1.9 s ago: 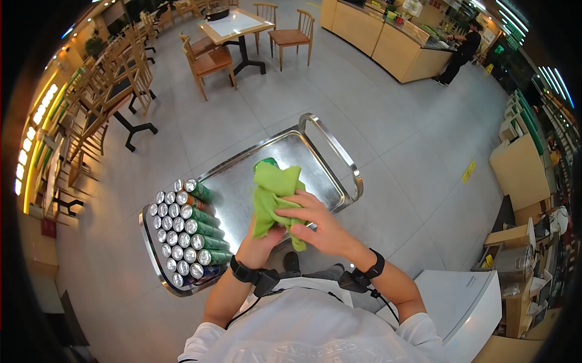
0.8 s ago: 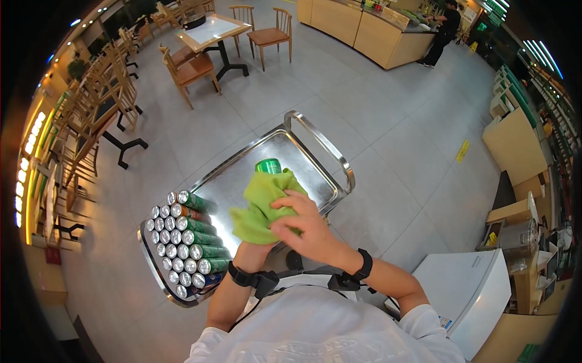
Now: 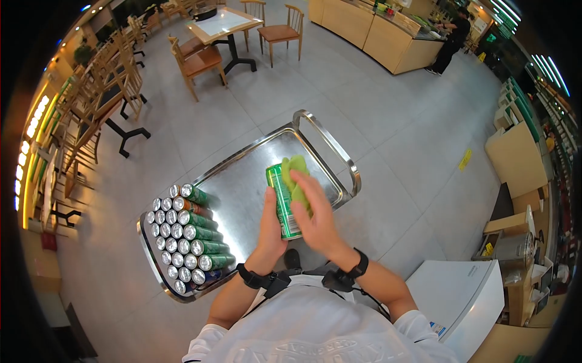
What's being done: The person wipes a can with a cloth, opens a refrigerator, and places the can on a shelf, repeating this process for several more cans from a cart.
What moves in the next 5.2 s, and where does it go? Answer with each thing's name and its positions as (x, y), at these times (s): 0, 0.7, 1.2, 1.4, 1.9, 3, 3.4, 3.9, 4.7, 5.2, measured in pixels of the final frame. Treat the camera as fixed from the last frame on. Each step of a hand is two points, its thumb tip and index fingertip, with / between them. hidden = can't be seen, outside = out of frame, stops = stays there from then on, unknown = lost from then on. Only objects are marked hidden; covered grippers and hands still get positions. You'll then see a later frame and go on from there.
light green cloth: (296, 180) (257, 190) (260, 184) (268, 222) (294, 204) hidden hidden hidden hidden hidden
green soda can: (285, 201) (263, 199) (252, 190) (239, 194) (272, 213) (438, 315) (453, 301) (472, 280) (470, 336) outside
left hand: (266, 189)/(291, 186) (241, 188)/(263, 180) (242, 177)/(254, 175) (227, 183)/(242, 184) (258, 203)/(270, 202) (453, 307)/(446, 315) (468, 295)/(460, 299) (485, 273)/(476, 284) (481, 335)/(471, 343) outside
right hand: (295, 202)/(296, 175) (270, 216)/(274, 186) (273, 198)/(271, 187) (270, 203)/(267, 204) (314, 210)/(318, 202) (444, 360)/(446, 360) (452, 356)/(454, 352) (433, 340)/(434, 341) (330, 347)/(317, 348) outside

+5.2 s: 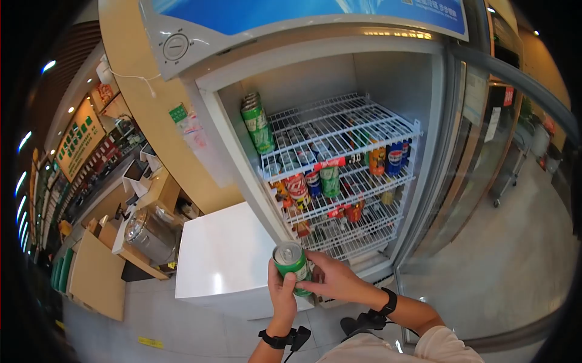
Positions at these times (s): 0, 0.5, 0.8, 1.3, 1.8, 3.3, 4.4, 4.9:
green soda can: (294, 269) (286, 134) (260, 131) (257, 135) (260, 137) (260, 137) hidden hidden
glass refrigerator door: (496, 204) (496, 204) (496, 204) (496, 204) (496, 204) (386, 227) (303, 186) hidden
left hand: (289, 272)/(284, 251) (260, 193)/(226, 190) (263, 193)/(241, 188) (266, 192)/(244, 189) (265, 194)/(246, 190) (231, 212)/(246, 192) (280, 299)/(279, 293) outside
right hand: (301, 287)/(301, 252) (285, 135)/(291, 126) (258, 135)/(270, 122) (255, 141)/(270, 127) (346, 149)/(349, 120) (312, 337)/(362, 325) (262, 300)/(246, 299) outside

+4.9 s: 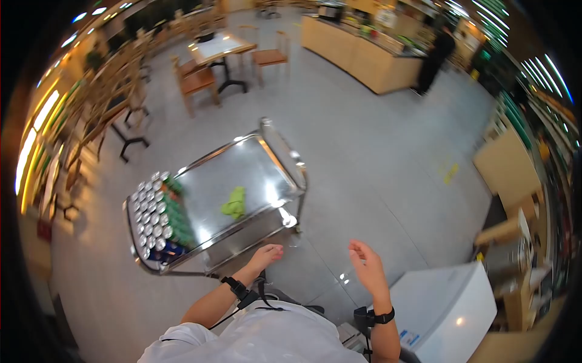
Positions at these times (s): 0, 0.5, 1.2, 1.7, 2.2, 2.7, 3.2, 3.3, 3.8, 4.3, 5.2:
light green cloth: (235, 203) (235, 203) (235, 203) (235, 203) (229, 200) (194, 179) (184, 198) (179, 182) (172, 199) (173, 205) (190, 162)
green soda can: (172, 183) (172, 183) (180, 184) (201, 203) (188, 207) (209, 190) (209, 189) (210, 192) (207, 187) (212, 187) (208, 201)
left hand: (280, 248)/(282, 247) (189, 219)/(195, 217) (164, 209)/(168, 206) (182, 186)/(198, 188) (168, 190)/(185, 191) (188, 175)/(205, 174) (183, 176)/(199, 178) (182, 175)/(199, 174) (182, 170)/(198, 175) (185, 169)/(203, 173) (186, 168)/(205, 167)
right hand: (355, 250)/(354, 242) (188, 197)/(185, 180) (170, 182)/(173, 168) (202, 168)/(209, 168) (231, 198)/(232, 190) (198, 170)/(202, 160) (189, 208)/(176, 202) (188, 187)/(176, 180) (189, 203)/(173, 193) (190, 211)/(172, 204) (191, 178)/(193, 153)

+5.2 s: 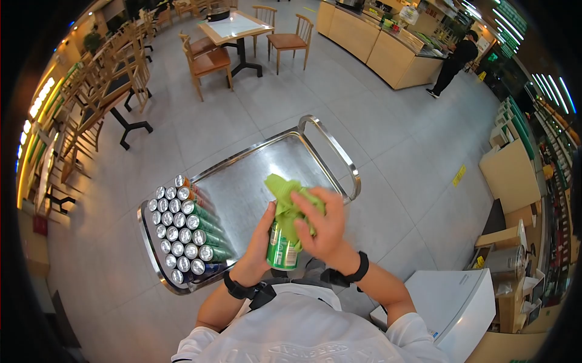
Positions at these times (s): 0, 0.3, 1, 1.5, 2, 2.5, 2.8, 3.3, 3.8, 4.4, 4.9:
light green cloth: (289, 204) (271, 230) (269, 235) (270, 215) (301, 242) (267, 238) (288, 193) (294, 195) (280, 210) (285, 205) (285, 208)
green soda can: (284, 235) (270, 216) (279, 229) (278, 234) (273, 219) (276, 215) (284, 235) (291, 235) (283, 240) (271, 241) (277, 236)
left hand: (267, 203)/(295, 202) (251, 206)/(276, 204) (258, 207)/(282, 205) (267, 213)/(283, 207) (256, 201)/(287, 205) (254, 207)/(282, 211) (266, 208)/(289, 212) (268, 209)/(291, 211) (266, 208)/(291, 211) stops
right hand: (291, 225)/(298, 194) (278, 272)/(283, 219) (291, 250)/(281, 234) (291, 231)/(284, 209) (322, 238)/(320, 224) (274, 262)/(267, 247) (290, 217)/(285, 207) (300, 208)/(297, 195) (289, 228)/(282, 217) (285, 222)/(282, 207) (289, 217)/(290, 205)

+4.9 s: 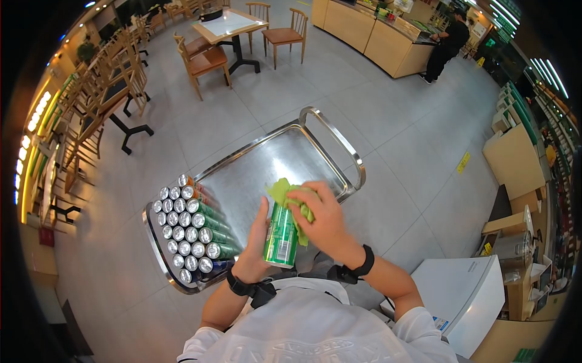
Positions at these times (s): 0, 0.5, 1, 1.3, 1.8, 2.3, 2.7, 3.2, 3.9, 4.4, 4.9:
light green cloth: (289, 199) (284, 235) (285, 229) (295, 224) (332, 217) (291, 236) (290, 240) (278, 211) (285, 215) (278, 208) (278, 208)
green soda can: (283, 229) (273, 213) (247, 190) (249, 196) (254, 196) (274, 233) (255, 209) (258, 216) (234, 221) (307, 234) (405, 271)
glass refrigerator door: hidden hidden hidden hidden hidden hidden hidden hidden hidden (472, 360) outside
left hand: (267, 199)/(294, 205) (258, 193)/(274, 200) (225, 179)/(249, 175) (228, 183)/(249, 180) (263, 197)/(233, 171) (287, 249)/(291, 218) (261, 219)/(259, 189) (273, 222)/(264, 193) (250, 232)/(227, 204) (302, 217)/(315, 209) (415, 246)/(418, 257)
right hand: (294, 208)/(294, 196) (290, 239)/(286, 227) (282, 216)/(287, 207) (289, 212)/(291, 206) (330, 208)/(330, 203) (294, 237)/(286, 229) (287, 218)/(291, 215) (278, 203)/(282, 191) (283, 208)/(286, 207) (350, 239)/(354, 232) (437, 342)/(442, 341)

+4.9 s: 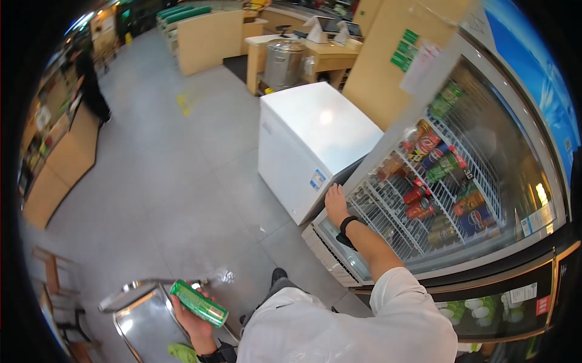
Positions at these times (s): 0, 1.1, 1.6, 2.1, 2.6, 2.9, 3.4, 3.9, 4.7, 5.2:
green soda can: (198, 303) (209, 213) (232, 209) (250, 195) (297, 171) (387, 148) (484, 126) (467, 113) (460, 108) (460, 106)
glass refrigerator door: (441, 172) (450, 182) (470, 305) (455, 325) (472, 335) stops
left hand: (170, 295)/(187, 282) (203, 202)/(215, 207) (231, 198)/(241, 207) (251, 165)/(274, 180) (309, 169)/(311, 157) (389, 154)/(387, 132) (427, 113)/(419, 89) (421, 112)/(413, 92) (419, 112)/(410, 93) unknown
right hand: (330, 199)/(332, 191) (324, 200)/(328, 196) (285, 302)/(303, 308) (319, 346)/(327, 351) (286, 201)/(316, 183) (372, 163)/(395, 157) (486, 125)/(484, 129) (464, 109)/(470, 114) (459, 104)/(462, 108) (458, 104)/(461, 107)

